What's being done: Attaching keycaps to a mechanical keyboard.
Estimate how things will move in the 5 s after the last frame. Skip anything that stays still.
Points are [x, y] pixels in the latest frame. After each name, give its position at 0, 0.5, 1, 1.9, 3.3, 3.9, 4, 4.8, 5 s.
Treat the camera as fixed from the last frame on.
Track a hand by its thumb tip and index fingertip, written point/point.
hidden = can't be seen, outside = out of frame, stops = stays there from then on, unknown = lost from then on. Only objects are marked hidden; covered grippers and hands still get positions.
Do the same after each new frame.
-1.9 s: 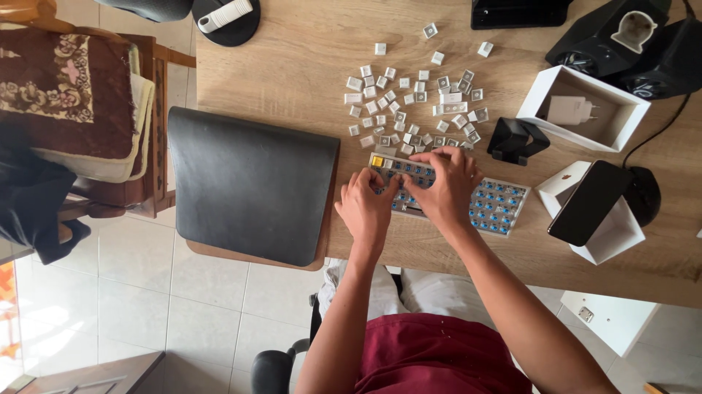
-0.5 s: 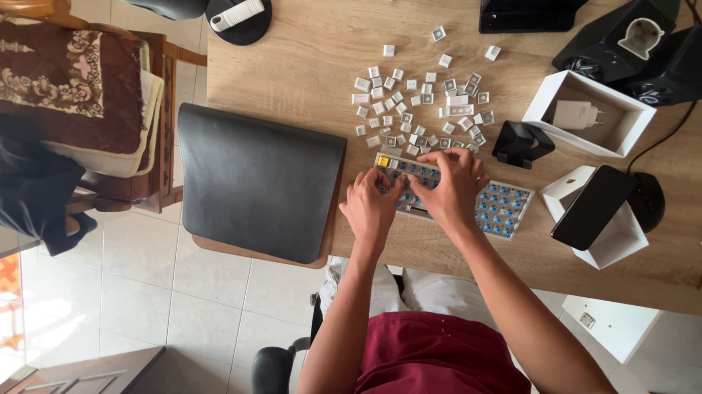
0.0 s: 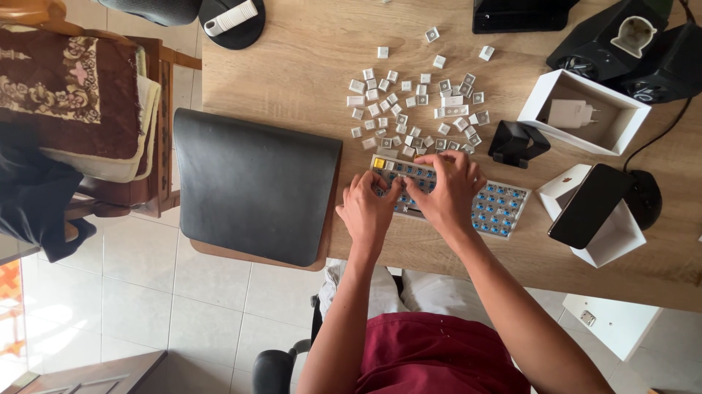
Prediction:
right hand: [407, 182]/[420, 163] [407, 184]/[419, 163] [427, 162]/[438, 154] [439, 84]/[453, 83] [429, 82]/[440, 79] [431, 89]/[441, 69] [426, 86]/[441, 71] [435, 84]/[445, 65] [436, 85]/[442, 64]

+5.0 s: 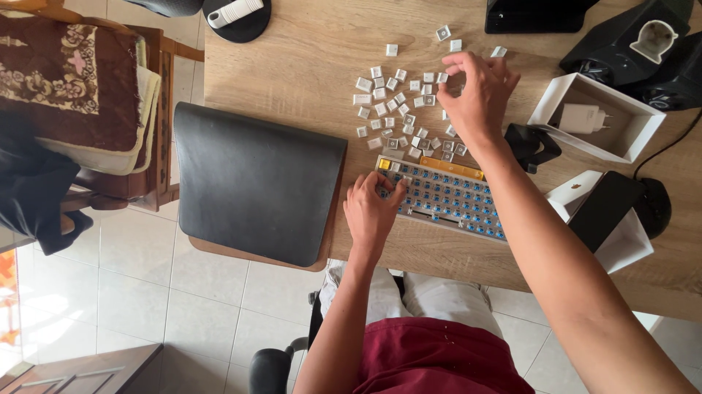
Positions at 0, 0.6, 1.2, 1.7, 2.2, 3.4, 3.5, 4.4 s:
yellow spacebar keycap: [452, 167] [452, 167] [452, 167] [452, 167] [452, 167] [450, 170] [450, 169] [469, 318]
left hand: [405, 183]/[387, 193] [405, 183]/[387, 193] [402, 180]/[384, 192] [402, 181]/[384, 191] [402, 181]/[384, 192] [401, 182]/[384, 194] [401, 183]/[384, 194] [428, 248]/[435, 246]
right hand: [445, 83]/[451, 62] [462, 85]/[460, 71] [478, 97]/[479, 87] [471, 102]/[479, 92] [472, 94]/[476, 94] [462, 167]/[466, 163] [463, 165]/[466, 164] [476, 274]/[468, 263]

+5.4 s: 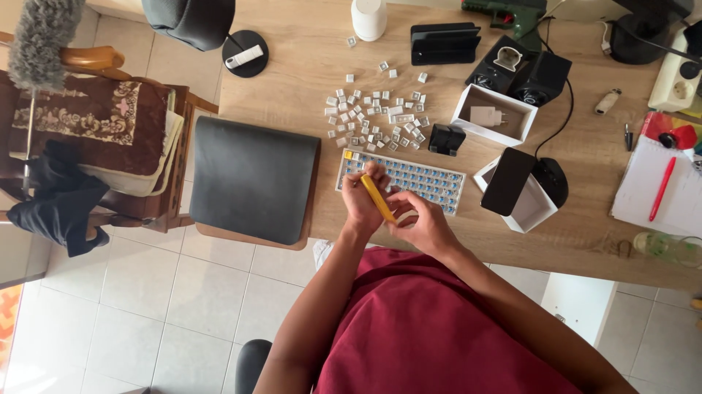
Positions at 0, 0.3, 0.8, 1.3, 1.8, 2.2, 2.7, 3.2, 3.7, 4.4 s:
yellow spacebar keycap: [377, 198] [387, 189] [384, 196] [387, 196] [388, 192] stops
left hand: [360, 172]/[369, 176] [352, 177]/[375, 169] [364, 196]/[363, 184] [365, 194]/[359, 191] [369, 188]/[362, 184] [371, 187]/[363, 183] [371, 186]/[362, 183] [386, 192]/[379, 186] [385, 191]/[378, 184] [386, 191]/[349, 181]
right hand: [388, 227]/[389, 201] [404, 205]/[406, 188] [404, 204]/[404, 194] [406, 206]/[409, 197] [409, 201]/[413, 195] [409, 199]/[413, 193] [405, 199]/[410, 193] [406, 199]/[411, 193] [402, 197]/[407, 192] [393, 194]/[411, 186]

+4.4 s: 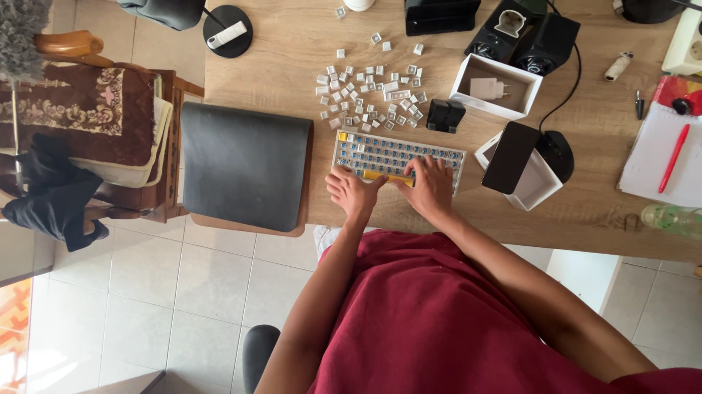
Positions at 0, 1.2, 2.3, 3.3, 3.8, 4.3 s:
yellow spacebar keycap: [388, 177] [388, 177] [390, 182] [385, 190] [371, 186] [331, 167]
left hand: [386, 179]/[347, 170] [383, 181]/[373, 166] [387, 183]/[383, 177] [384, 186]/[383, 178] [378, 189]/[381, 176] [337, 185]/[341, 177]
right hand: [393, 182]/[411, 173] [433, 166]/[435, 165] [406, 183]/[412, 184] [401, 184]/[407, 184] [397, 182]/[403, 180] [391, 104]/[394, 92]

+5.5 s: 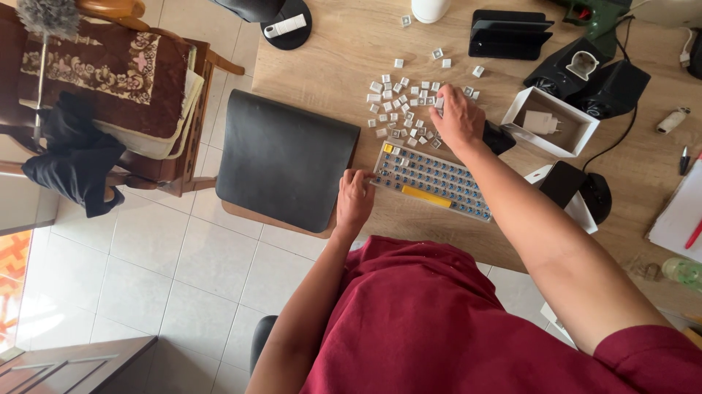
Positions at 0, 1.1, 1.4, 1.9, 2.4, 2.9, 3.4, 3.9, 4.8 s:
wide white keycap: [439, 103] [437, 108] [420, 126] [395, 158] [391, 159] [391, 162] [394, 158] [397, 161] [486, 172]
left hand: [368, 185]/[371, 176] [366, 184]/[367, 174] [369, 173]/[369, 168] [385, 161]/[384, 153] [385, 163]/[383, 158] [383, 165]/[384, 161] [391, 167]/[393, 165] [392, 166]/[397, 166] [453, 172]/[454, 166]
right hand: [432, 108]/[444, 97] [436, 115]/[441, 102] [418, 129]/[421, 119] [398, 168]/[404, 141] [395, 169]/[400, 145] [396, 170]/[400, 149] [401, 164]/[405, 139] [399, 171]/[398, 153] [483, 178]/[491, 172]

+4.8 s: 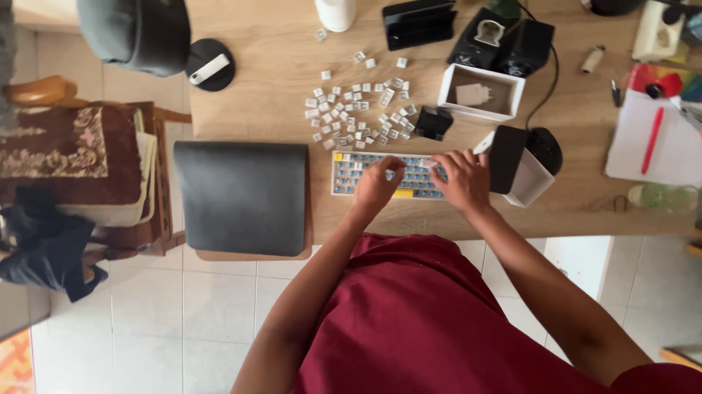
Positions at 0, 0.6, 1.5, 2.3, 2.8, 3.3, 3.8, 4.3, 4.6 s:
wide white keycap: [430, 163] [448, 164] [449, 163] [449, 160] [448, 162] [451, 162] [452, 163] [447, 164] hidden
left hand: [403, 170]/[402, 164] [444, 166]/[440, 159] [450, 168]/[441, 162] [445, 161]/[441, 159] [440, 167]/[441, 158] [443, 166]/[440, 158] [442, 166]/[441, 158] [417, 162]/[419, 162] [378, 173]/[378, 167]
right hand: [432, 167]/[438, 160] [454, 171]/[458, 160] [456, 164]/[460, 161] [456, 155]/[464, 160] [460, 160]/[460, 161] [454, 163]/[462, 162] [453, 165]/[459, 159] [444, 149]/[449, 150] [390, 116]/[395, 111]

